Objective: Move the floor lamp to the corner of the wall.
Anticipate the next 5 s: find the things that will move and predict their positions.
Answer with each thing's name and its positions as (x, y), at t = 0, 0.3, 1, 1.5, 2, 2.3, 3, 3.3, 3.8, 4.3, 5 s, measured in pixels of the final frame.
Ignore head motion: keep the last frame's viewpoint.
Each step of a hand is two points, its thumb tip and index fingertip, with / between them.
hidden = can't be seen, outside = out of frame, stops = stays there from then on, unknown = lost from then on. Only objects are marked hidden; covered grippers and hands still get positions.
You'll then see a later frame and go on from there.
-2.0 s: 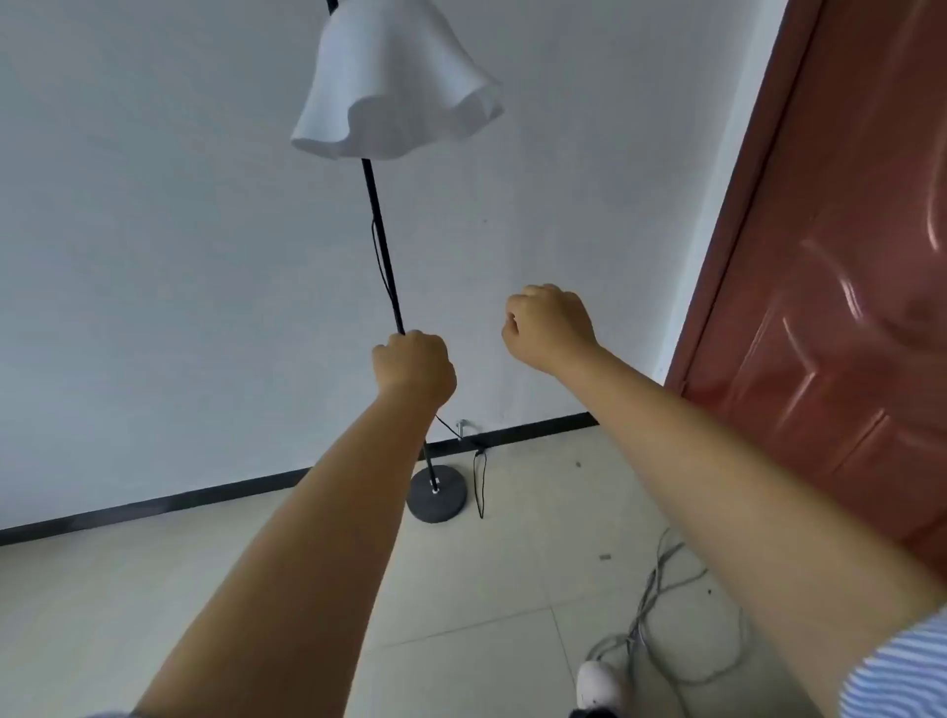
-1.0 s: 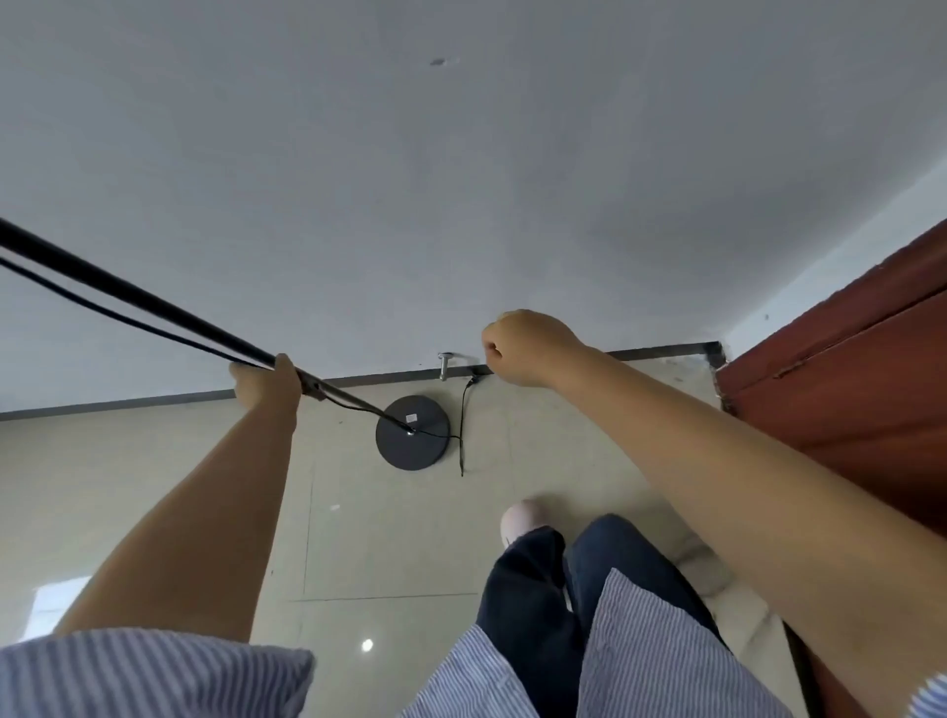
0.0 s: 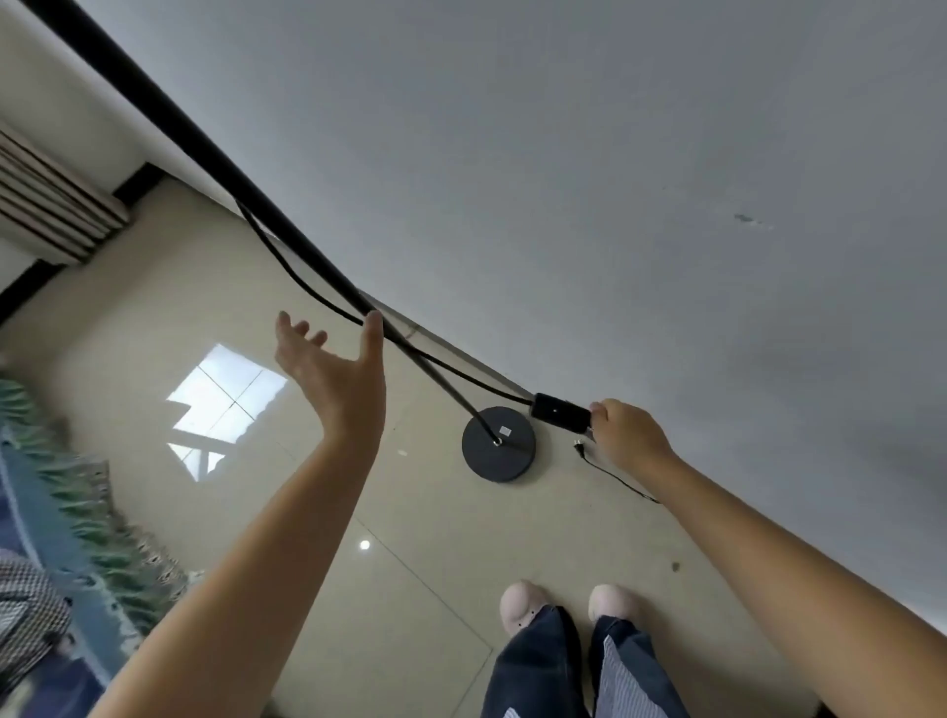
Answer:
black floor lamp with white shade: (355, 299) (326, 260) (217, 276) (64, 317) outside outside outside outside outside outside outside
black power cord with inline switch: (562, 413) (484, 360) (346, 396) (302, 407) (197, 352) (134, 299) (28, 215) (26, 192) (39, 159) (45, 135) (36, 127)
left hand: (367, 311)/(287, 309) (302, 182)/(308, 209) (166, 224)/(185, 247) (13, 297)/outside outside outside outside outside outside outside outside
right hand: (596, 401)/(597, 431) (499, 348)/(498, 339) (302, 337)/(308, 333) (175, 362)/(168, 360) (21, 307)/(6, 299) outside outside outside outside outside outside

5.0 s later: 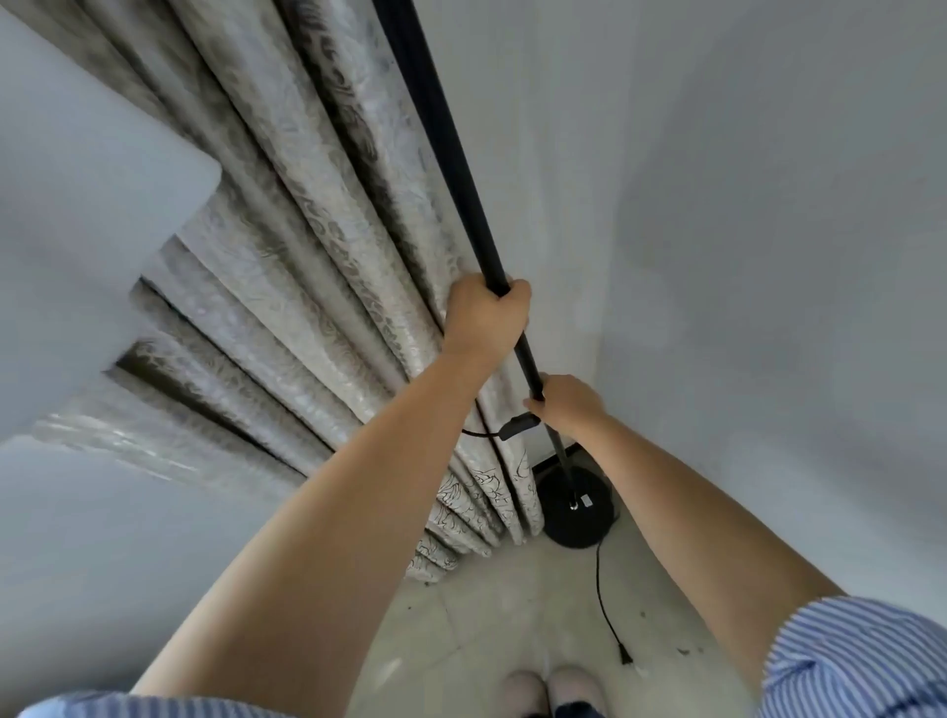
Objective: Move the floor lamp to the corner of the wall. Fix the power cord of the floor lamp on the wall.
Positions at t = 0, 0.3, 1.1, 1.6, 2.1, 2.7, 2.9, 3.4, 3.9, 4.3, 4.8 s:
black floor lamp with white shade: (521, 348) (558, 350) (618, 480) stops
black power cord with inline switch: (519, 425) (593, 440) outside outside outside outside outside (726, 544) (695, 494) (701, 487) (702, 480)
left hand: (508, 290)/(520, 308) (551, 289)/(552, 312) outside/(621, 641) outside outside outside (715, 660)/(694, 658) (674, 512)/(667, 517) (667, 472)/(661, 474) (657, 463)/(655, 472) (664, 462)/(660, 473)
right hand: (525, 398)/(530, 391) (609, 431)/(610, 433) outside outside unknown

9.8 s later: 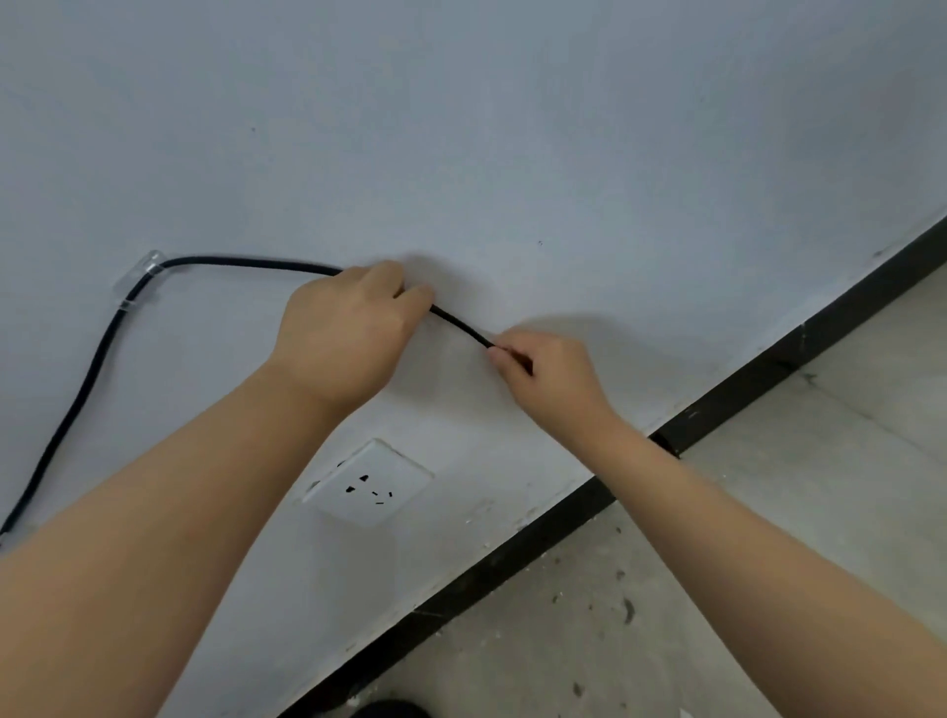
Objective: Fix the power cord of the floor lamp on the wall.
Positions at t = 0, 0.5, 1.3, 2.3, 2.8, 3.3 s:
black power cord with inline switch: (444, 315) (397, 283) (499, 454) (487, 470) (488, 472) (498, 469)
left hand: (339, 355)/(376, 332) (345, 424)/(365, 406) (501, 594)/(523, 600) (479, 608)/(471, 592) (471, 580)/(465, 556) (468, 564)/(470, 540)
right hand: (488, 344)/(483, 362) (480, 409)/(492, 426) (493, 526)/(496, 548) (483, 481)/(494, 502) (481, 491)/(476, 500) (489, 482)/(488, 501)

